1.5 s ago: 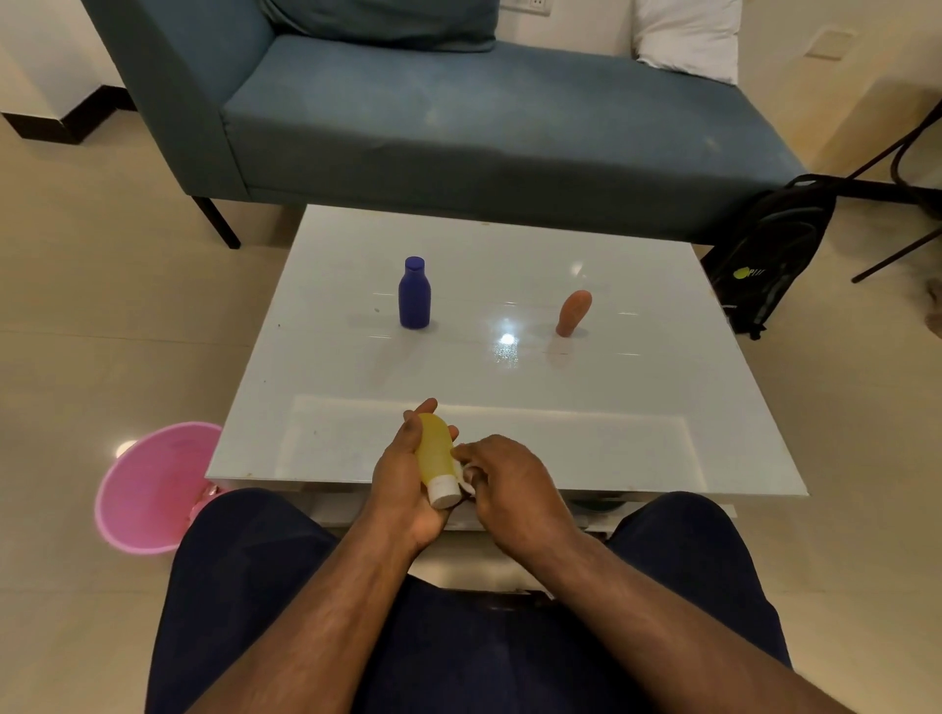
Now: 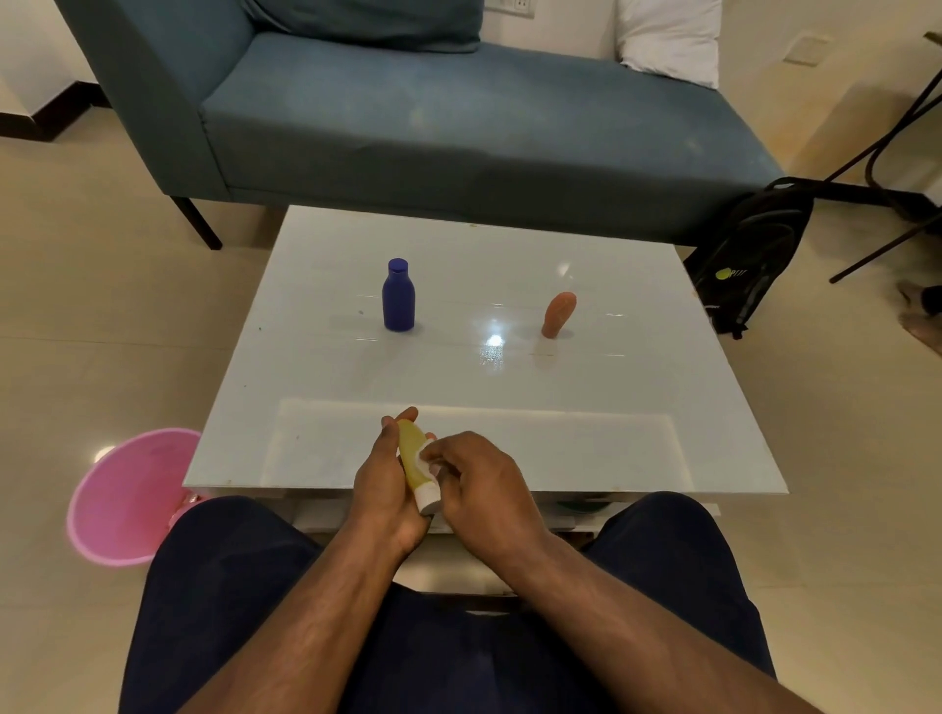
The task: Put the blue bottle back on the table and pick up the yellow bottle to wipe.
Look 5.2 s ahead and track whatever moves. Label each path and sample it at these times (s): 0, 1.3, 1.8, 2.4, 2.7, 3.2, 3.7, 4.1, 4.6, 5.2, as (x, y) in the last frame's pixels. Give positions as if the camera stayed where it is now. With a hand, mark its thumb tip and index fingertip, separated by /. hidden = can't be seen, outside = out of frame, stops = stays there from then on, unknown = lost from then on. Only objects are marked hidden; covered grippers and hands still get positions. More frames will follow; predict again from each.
small white wipe: (424, 459) (411, 471) (420, 432) (415, 446) (427, 422) (446, 430) (435, 445) (431, 456) (417, 475) (427, 471)
left hand: (390, 420)/(420, 415) (378, 405)/(404, 411) (406, 412)/(440, 423) (418, 418)/(448, 431) (409, 414)/(455, 426) (423, 416)/(454, 428) (414, 416)/(442, 427) (401, 418)/(436, 424) (399, 422)/(415, 411) (393, 425)/(413, 417)
right hand: (441, 465)/(423, 453) (424, 476)/(411, 466) (435, 437)/(419, 427) (429, 464)/(409, 445) (439, 439)/(422, 422) (460, 433)/(445, 419) (451, 451)/(432, 437) (446, 464)/(425, 451) (435, 486)/(408, 471) (444, 473)/(423, 458)

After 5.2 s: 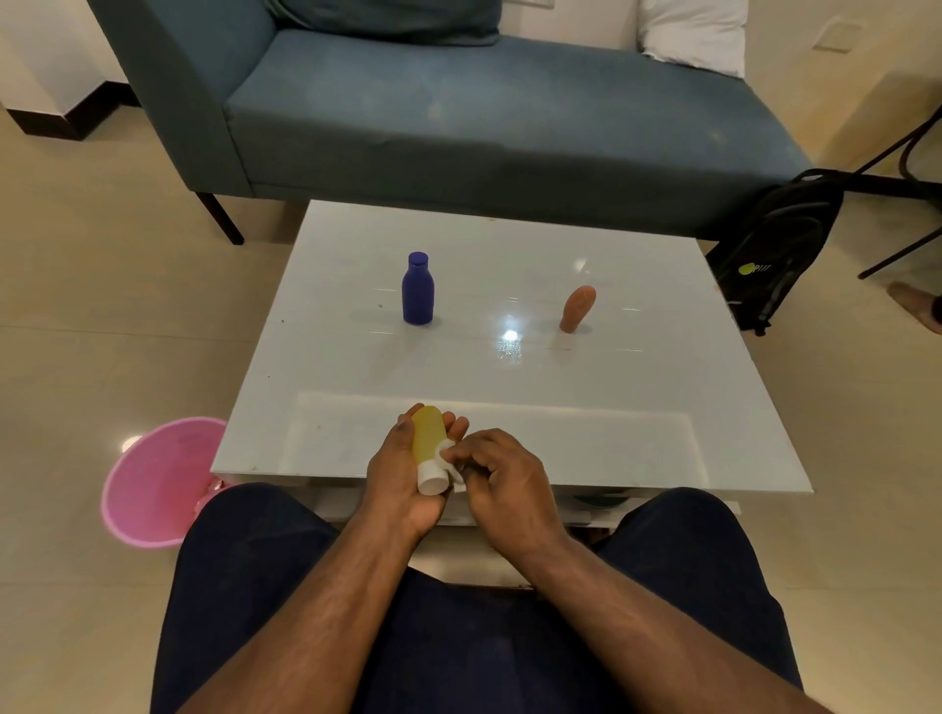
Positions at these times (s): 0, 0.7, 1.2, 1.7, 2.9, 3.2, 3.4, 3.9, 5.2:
yellow bottle with white cap: (428, 448) (429, 449) (450, 459) (458, 456) (470, 467) (457, 465) (448, 461) (440, 457) (450, 469)
small white wipe: (447, 461) (440, 459) (456, 433) (466, 413) (486, 417) (466, 445) (455, 457) (442, 469) (446, 446)
left hand: (414, 416)/(433, 409) (416, 403)/(439, 405) (447, 413)/(468, 420) (455, 405)/(484, 418) (467, 423)/(477, 432) (460, 420)/(475, 429) (450, 417)/(466, 426) (437, 419)/(459, 428) (426, 413)/(477, 419)
right hand: (465, 463)/(444, 449) (460, 456)/(439, 446) (471, 440)/(452, 427) (485, 411)/(468, 401) (502, 419)/(484, 407) (485, 442)/(468, 427) (473, 456)/(453, 441) (459, 481)/(436, 466) (458, 456)/(439, 433)

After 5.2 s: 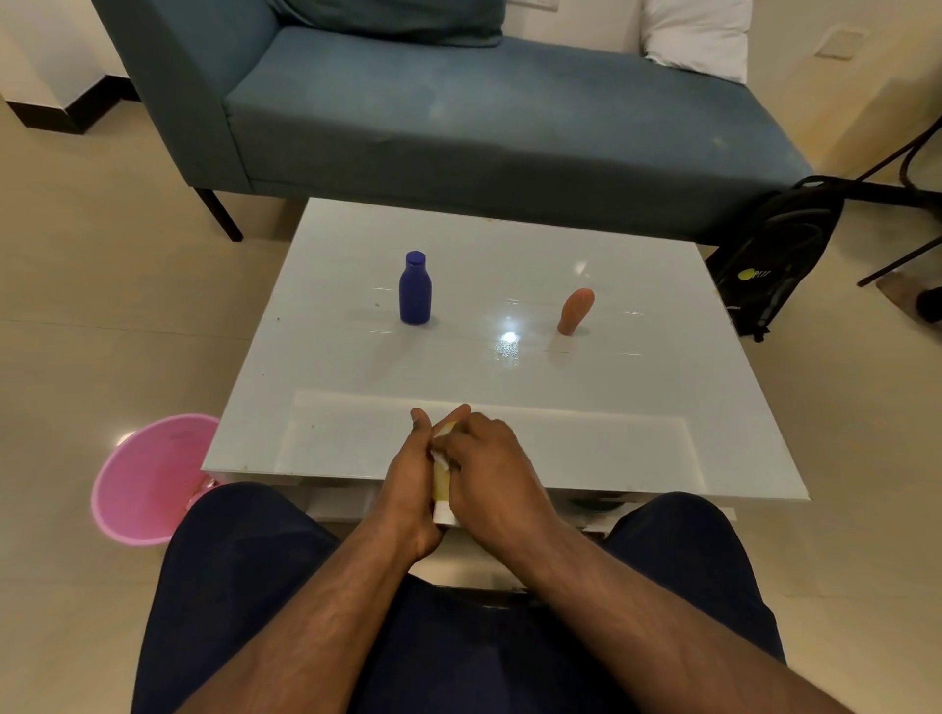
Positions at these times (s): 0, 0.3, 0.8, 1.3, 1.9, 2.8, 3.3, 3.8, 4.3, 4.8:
yellow bottle with white cap: (443, 471) (457, 469) (440, 460) (428, 463) (426, 461) (433, 456) (438, 460) (445, 453) (435, 448) (468, 445)
small white wipe: (439, 448) (465, 431) (436, 472) (431, 478) (433, 473) (439, 443) (437, 439) (438, 443) (445, 459) (528, 424)
left hand: (420, 413)/(471, 420) (427, 411)/(472, 415) (429, 417)/(451, 414) (422, 424)/(437, 432) (425, 434)/(435, 434) (442, 408)/(463, 422) (443, 405)/(469, 407) (440, 401)/(477, 417) (419, 404)/(453, 421) (470, 430)/(476, 434)
right hand: (451, 458)/(432, 435) (471, 443)/(461, 424) (451, 489)/(429, 470) (450, 490)/(435, 477) (454, 483)/(436, 472) (455, 441)/(441, 434) (454, 436)/(439, 429) (458, 446)/(440, 438) (462, 454)/(447, 448) (530, 411)/(528, 407)

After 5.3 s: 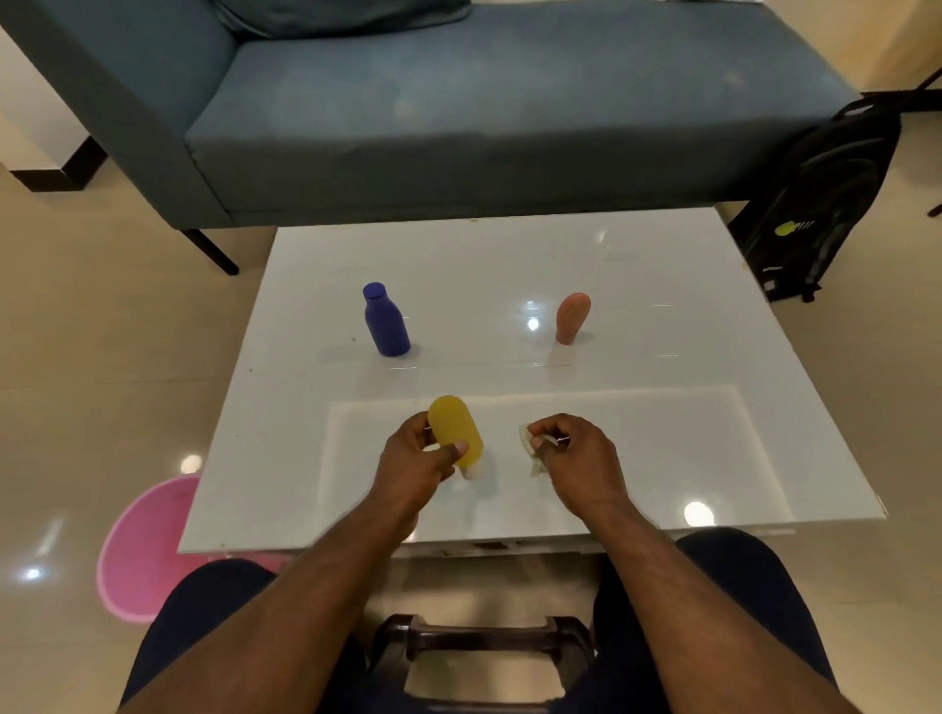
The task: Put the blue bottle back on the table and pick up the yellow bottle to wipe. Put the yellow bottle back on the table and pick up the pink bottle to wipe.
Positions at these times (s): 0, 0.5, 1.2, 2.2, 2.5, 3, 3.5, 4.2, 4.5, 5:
yellow bottle with white cap: (456, 434) (469, 331) (485, 323) stops
pink bottle: (571, 318) (571, 318) (571, 318) (571, 318) (571, 318) (562, 322) (458, 442) (429, 510) (438, 515) (441, 512)
small white wipe: (531, 448) (533, 429) (528, 427) (538, 429) (543, 426) (548, 425) (536, 443) (446, 520) (448, 466) (452, 462)
left hand: (464, 439)/(449, 412) (468, 342)/(466, 323) (485, 330)/(479, 313) (549, 353)/(535, 326) (567, 338)/(554, 303) (556, 336)/(553, 328) (446, 451)/(454, 424) (408, 506)/(433, 472) (412, 509)/(442, 477) (412, 510)/(443, 479)
right hand: (541, 437)/(530, 433) (541, 420)/(531, 414) (535, 421)/(526, 412) (542, 421)/(538, 413) (548, 415)/(547, 409) (554, 415)/(550, 408) (541, 427)/(537, 417) (460, 529)/(438, 510) (462, 470)/(450, 447) (462, 476)/(448, 451)

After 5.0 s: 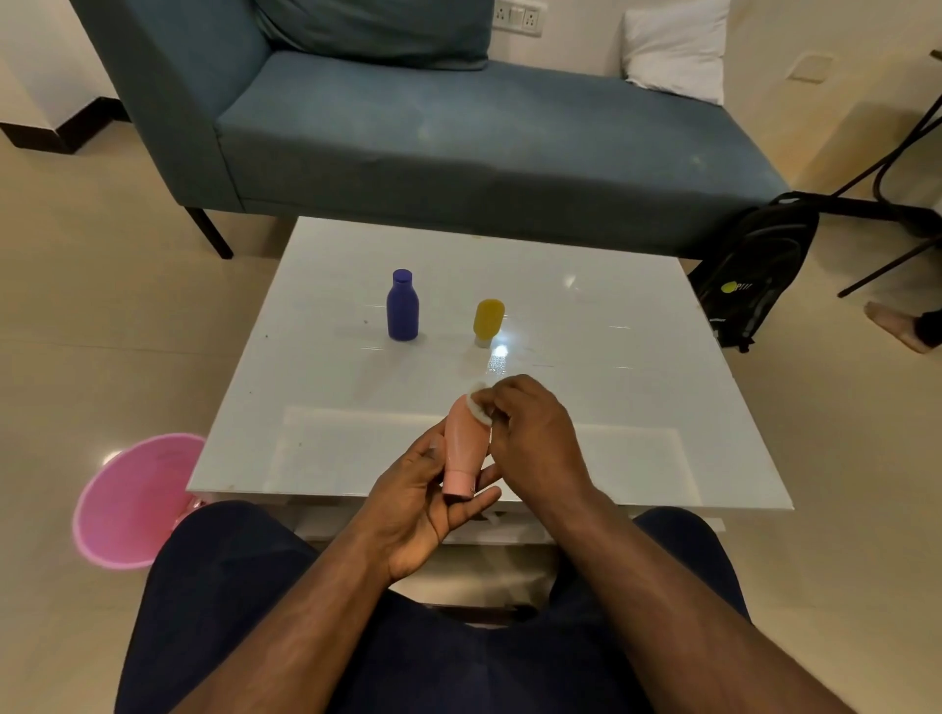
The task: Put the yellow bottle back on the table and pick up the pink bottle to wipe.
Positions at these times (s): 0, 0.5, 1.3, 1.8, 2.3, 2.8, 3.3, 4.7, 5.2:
pink bottle: (465, 446) (452, 436) (458, 454) (460, 432) (455, 428) (449, 428) (439, 436) (446, 445) (450, 433)
small white wipe: (478, 406) (458, 448) (461, 416) (448, 435) (444, 457) (454, 438) (452, 432) (441, 428) (426, 454)
left hand: (443, 442)/(467, 422) (434, 439)/(456, 423) (444, 436)/(468, 421) (441, 439)/(467, 420) (434, 444)/(454, 420) (434, 443)/(442, 415) (430, 433)/(455, 425) (442, 442)/(459, 431) (396, 420)/(460, 423)
right hand: (486, 418)/(475, 398) (473, 467)/(457, 441) (464, 442)/(456, 401) (456, 472)/(443, 436) (455, 488)/(435, 458) (464, 453)/(452, 431) (464, 449)/(450, 428) (442, 469)/(435, 446) (435, 482)/(423, 459)

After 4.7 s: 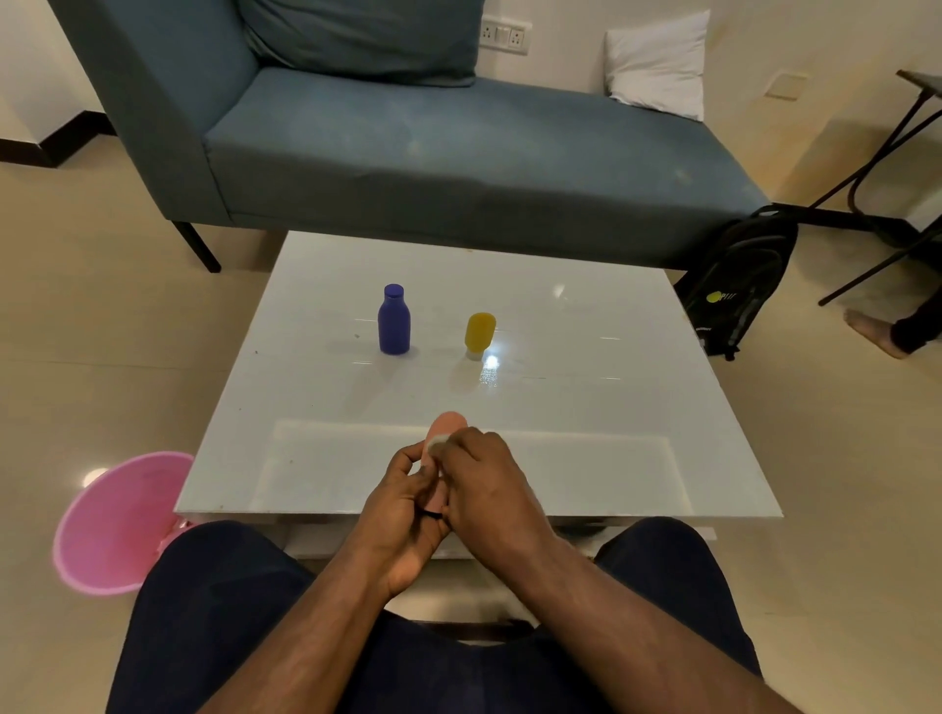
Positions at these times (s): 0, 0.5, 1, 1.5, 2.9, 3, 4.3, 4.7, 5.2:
small white wipe: (436, 445) (421, 471) (430, 436) (446, 448) (436, 429) (448, 423) (441, 443) (433, 472) (446, 448)
left hand: (436, 458)/(453, 447) (390, 437)/(454, 438) (417, 435)/(447, 442) (422, 445)/(440, 428) (419, 437)/(457, 497) (417, 436)/(458, 499) (426, 445)/(467, 482) (418, 436)/(467, 479) (415, 436)/(454, 462)
right hand: (437, 486)/(429, 462) (430, 499)/(418, 476) (443, 464)/(429, 446) (462, 449)/(447, 440) (451, 440)/(435, 420) (460, 426)/(446, 408) (452, 448)/(442, 435) (449, 477)/(433, 465) (458, 450)/(445, 440)

